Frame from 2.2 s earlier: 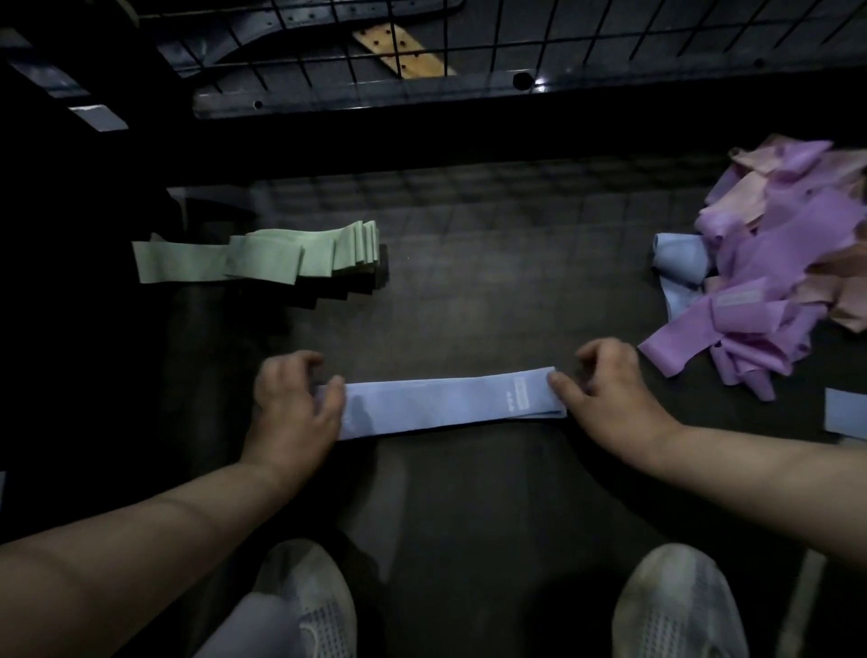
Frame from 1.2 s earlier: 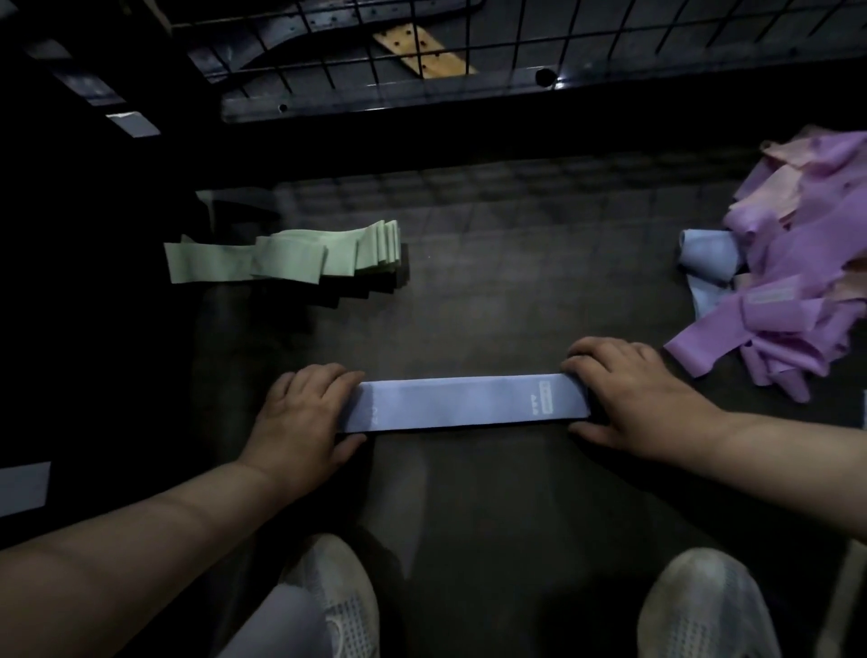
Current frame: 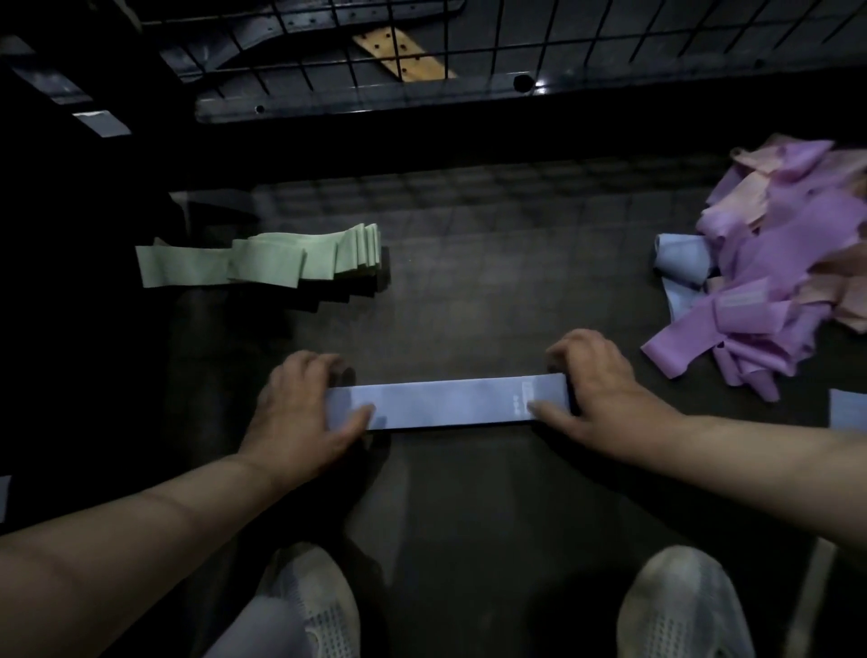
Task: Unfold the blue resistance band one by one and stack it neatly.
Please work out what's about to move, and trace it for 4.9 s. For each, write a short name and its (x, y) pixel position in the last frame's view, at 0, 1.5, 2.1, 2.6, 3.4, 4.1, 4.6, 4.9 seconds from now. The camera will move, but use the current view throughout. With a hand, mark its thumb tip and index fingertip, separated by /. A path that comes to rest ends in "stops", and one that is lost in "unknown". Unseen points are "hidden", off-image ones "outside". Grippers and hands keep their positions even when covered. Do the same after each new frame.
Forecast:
blue resistance band: (683, 267) (683, 243) (742, 213) (638, 242) (528, 274) (456, 369) (442, 401) (446, 399)
left hand: (363, 409)/(334, 361) (437, 366)/(411, 336) (587, 276)/(583, 255) (526, 256)/(534, 253) (396, 273)/(405, 272) (325, 357)/(333, 358) (327, 400)/(327, 394) (331, 406)/(327, 401)
right hand: (533, 404)/(551, 355) (672, 267)/(688, 214) (737, 202)/(694, 195) (632, 287)/(582, 280) (629, 285)/(619, 285) (577, 368)/(581, 372) (559, 398)/(569, 390) (559, 394)/(570, 377)

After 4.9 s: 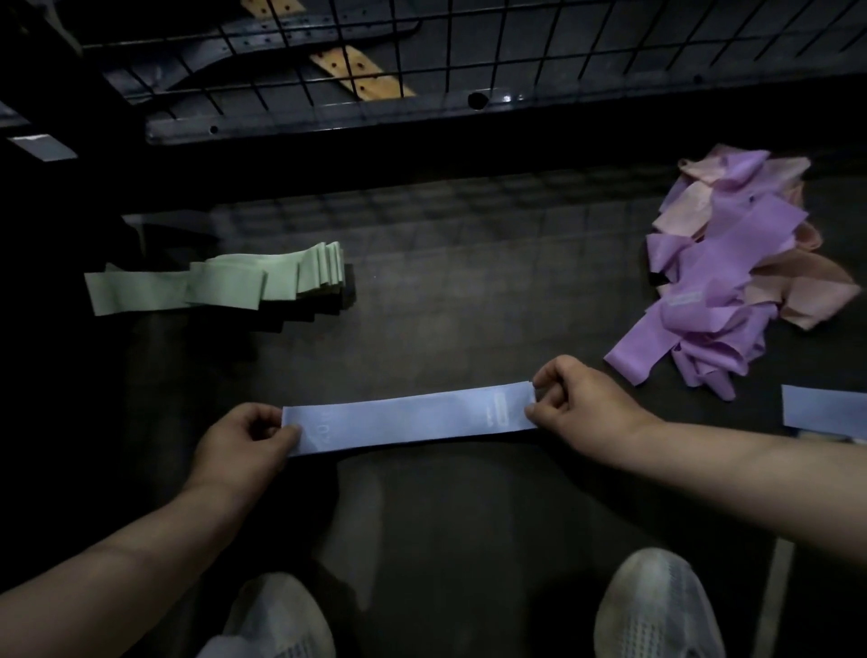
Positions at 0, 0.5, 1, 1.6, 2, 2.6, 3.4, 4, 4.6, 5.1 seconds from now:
blue resistance band: (410, 418) (417, 418) (409, 419) (411, 419) (415, 419) (418, 418) (422, 415) (421, 415) (528, 415) (528, 415)
bunch of purple resistance bands: (713, 282) (713, 282) (713, 282) (713, 282) (713, 282) (713, 282) (713, 282) (713, 282) (758, 258) (857, 277)
left hand: (297, 429)/(292, 425) (331, 474)/(333, 411) (279, 421)/(268, 410) (323, 444)/(283, 395) (323, 460)/(325, 409) (362, 466)/(359, 397) (380, 456)/(391, 410) (360, 437)/(361, 427) (598, 388)/(586, 361) (676, 292)/(694, 279)
right hand: (526, 405)/(535, 387) (513, 428)/(496, 376) (532, 407)/(550, 405) (518, 444)/(530, 372) (524, 435)/(509, 369) (473, 444)/(459, 364) (478, 447)/(467, 405) (516, 424)/(508, 411) (707, 339)/(695, 312) (710, 348)/(724, 298)

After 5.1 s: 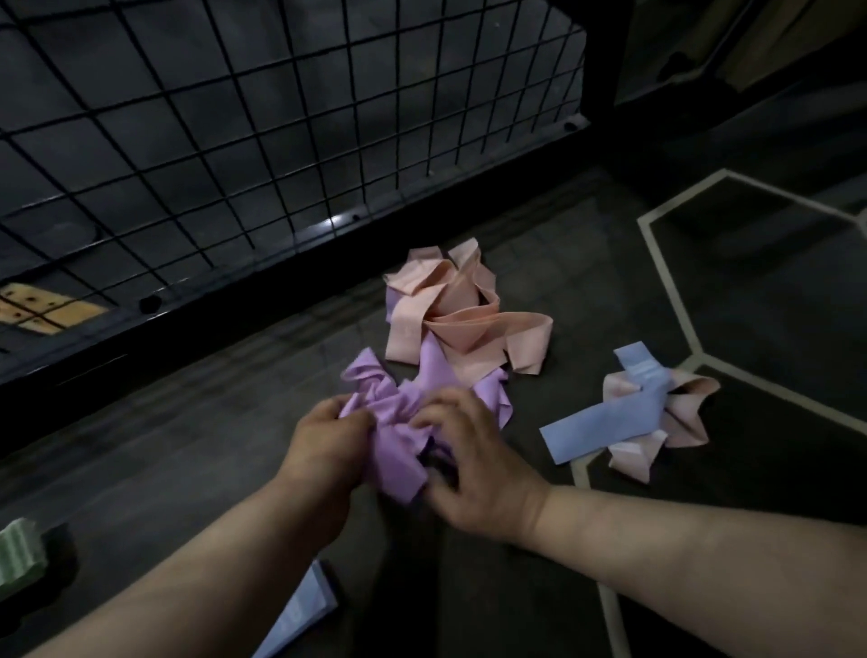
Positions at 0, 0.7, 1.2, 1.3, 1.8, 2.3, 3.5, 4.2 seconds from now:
blue resistance band: (623, 415) (632, 389) (422, 409) (414, 413) (328, 467) (186, 505) (200, 614) outside
bunch of purple resistance bands: (413, 414) (435, 388) stops
left hand: (376, 422)/(387, 402) (435, 435)/(447, 416) (417, 500)/(428, 423) (396, 507)/(421, 446) (206, 647)/(246, 614) outside outside outside
right hand: (416, 467)/(409, 415) (556, 449)/(543, 422) (368, 345)/(371, 328) (363, 326)/(358, 323) (344, 348)/(326, 344) (264, 451)/(269, 447) (296, 583)/(287, 579) outside

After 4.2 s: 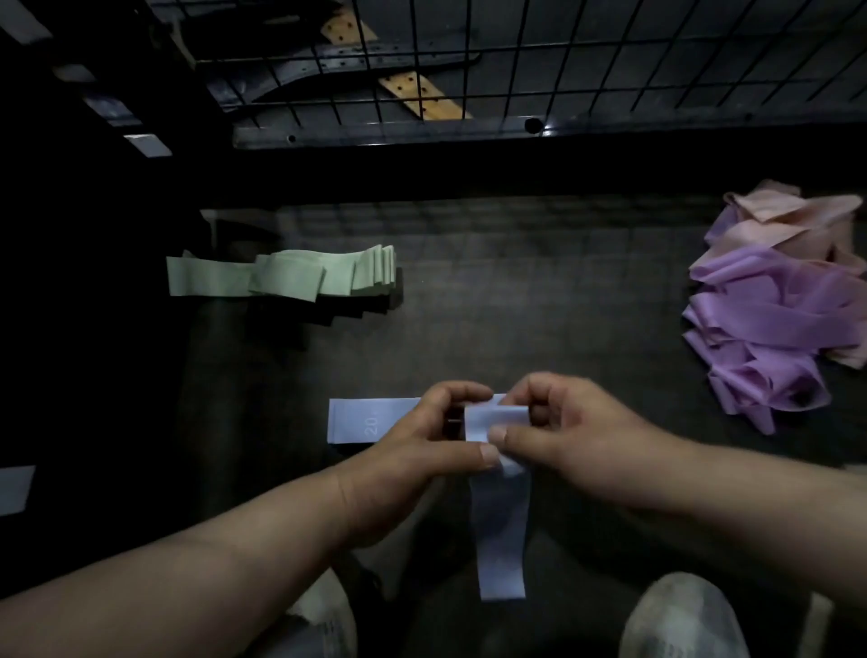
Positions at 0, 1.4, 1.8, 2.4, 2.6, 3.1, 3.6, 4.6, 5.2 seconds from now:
stack of blue resistance bands: (393, 419) (393, 419) (393, 419) (463, 422) (450, 421) stops
blue resistance band: (499, 499) (457, 418) (460, 417) (458, 417) (450, 418) stops
left hand: (499, 457)/(496, 394) (361, 413)/(357, 399) (356, 469)/(366, 399) (360, 457)/(370, 391) (362, 414)/(323, 368) (337, 412)/(328, 410) (339, 412)/(329, 405) (356, 410)/(345, 411) (357, 400)/(344, 405)
right hand: (483, 435)/(494, 422) (563, 412)/(567, 387) (558, 447)/(548, 388) (563, 412)/(582, 421) (557, 415)/(577, 421) (556, 418)/(577, 426) (555, 416)/(576, 411) (553, 421)/(569, 408) (498, 476)/(488, 426)

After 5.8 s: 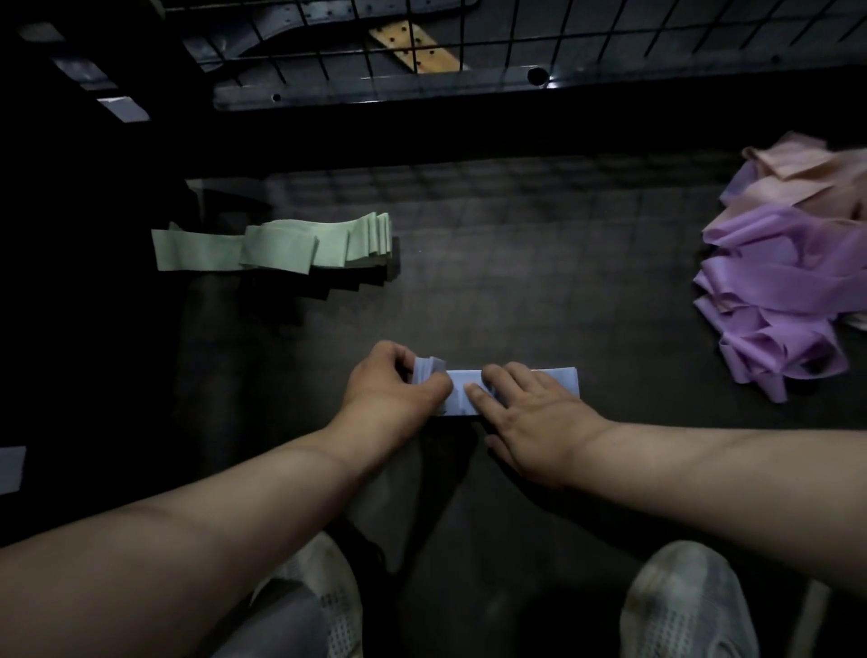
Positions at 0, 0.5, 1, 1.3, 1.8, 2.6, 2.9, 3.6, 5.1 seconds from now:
stack of blue resistance bands: (463, 391) (498, 379) (537, 388) (537, 382) (538, 381) (538, 384) (540, 384) (544, 395) (526, 396)
left hand: (443, 368)/(417, 368) (514, 370)/(482, 365) (536, 371)/(505, 363) (549, 370)/(510, 354) (536, 372)/(521, 363) (527, 406)/(532, 343) (536, 403)/(533, 351) (530, 428)/(535, 375) (497, 427)/(492, 369)
right hand: (483, 429)/(478, 383) (529, 410)/(508, 395) (579, 379)/(565, 370) (569, 394)/(571, 381) (571, 395)/(582, 385) (567, 396)/(583, 391) (568, 394)/(583, 390) (574, 387)/(583, 390) (548, 406)/(574, 387)

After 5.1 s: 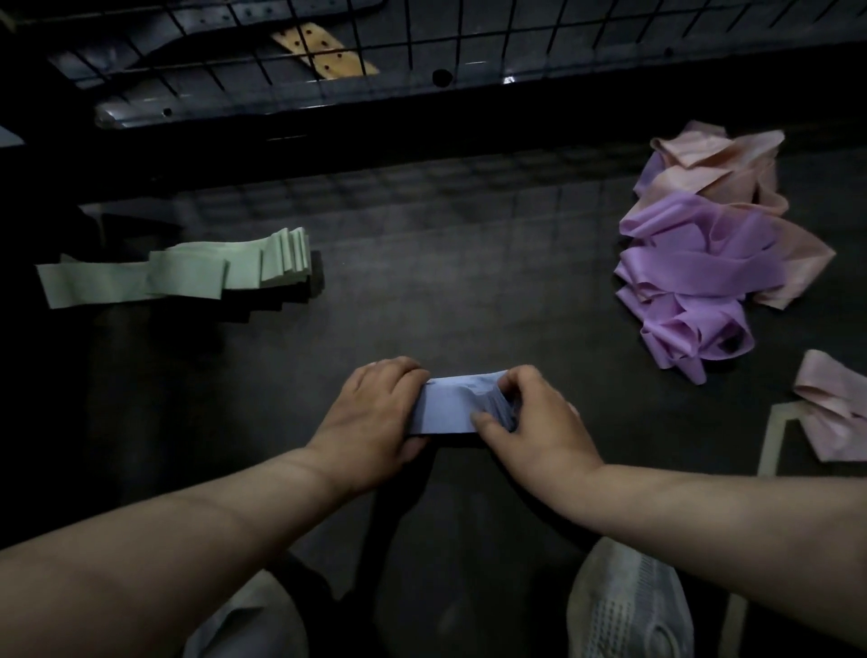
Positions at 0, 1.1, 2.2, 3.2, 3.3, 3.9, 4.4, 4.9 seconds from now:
stack of blue resistance bands: (455, 404) (460, 402) (468, 433) (470, 424) (470, 425) (466, 414) (463, 416) (465, 428)
left hand: (428, 439)/(422, 380) (421, 436)/(413, 390) (406, 476)/(413, 445) (402, 475)/(401, 457) (402, 475)/(400, 458) (407, 477)/(394, 460) (393, 465)/(400, 449) (397, 468)/(402, 459)
right hand: (475, 413)/(499, 391) (495, 393)/(514, 384) (505, 453)/(493, 382) (499, 467)/(523, 399) (500, 469)/(524, 419) (498, 441)/(496, 415) (496, 445)/(484, 352) (503, 454)/(465, 353)

